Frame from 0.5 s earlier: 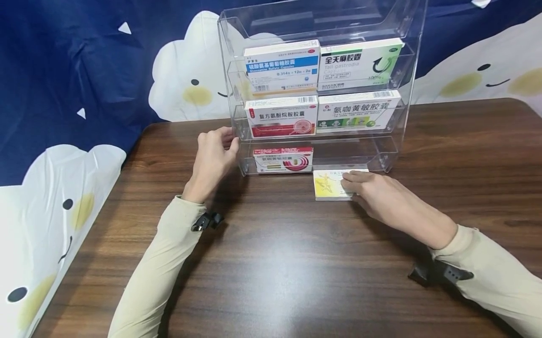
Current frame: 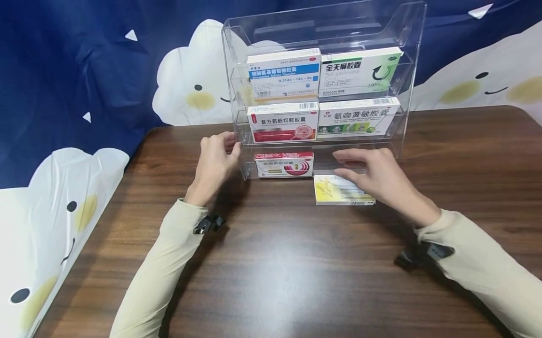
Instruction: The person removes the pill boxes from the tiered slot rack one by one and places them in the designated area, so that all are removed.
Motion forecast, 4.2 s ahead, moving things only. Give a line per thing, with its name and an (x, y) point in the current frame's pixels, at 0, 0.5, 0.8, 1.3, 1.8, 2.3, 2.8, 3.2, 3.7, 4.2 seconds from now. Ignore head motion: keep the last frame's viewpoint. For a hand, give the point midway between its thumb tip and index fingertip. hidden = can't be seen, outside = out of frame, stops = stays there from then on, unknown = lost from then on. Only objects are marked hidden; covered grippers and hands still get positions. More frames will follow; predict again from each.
white pill box with pink rings: (285, 165) (284, 166) (284, 166) (286, 162) (291, 157) (297, 159) (300, 168) (295, 176) (284, 185) (285, 187)
right hand: (341, 165) (317, 162) (316, 164) (319, 158) (324, 152) (331, 157) (333, 165) (327, 172) (315, 180) (314, 176)

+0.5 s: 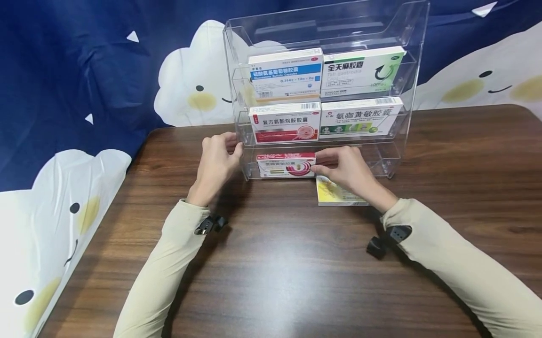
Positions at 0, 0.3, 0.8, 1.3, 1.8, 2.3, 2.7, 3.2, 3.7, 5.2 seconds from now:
white pill box with pink rings: (286, 166) (286, 166) (288, 162) (293, 158) (300, 160) (302, 168) (297, 177) (286, 186) stops
right hand: (319, 162) (318, 165) (321, 158) (326, 152) (333, 157) (335, 165) (330, 172) (317, 181) (316, 177) (296, 197)

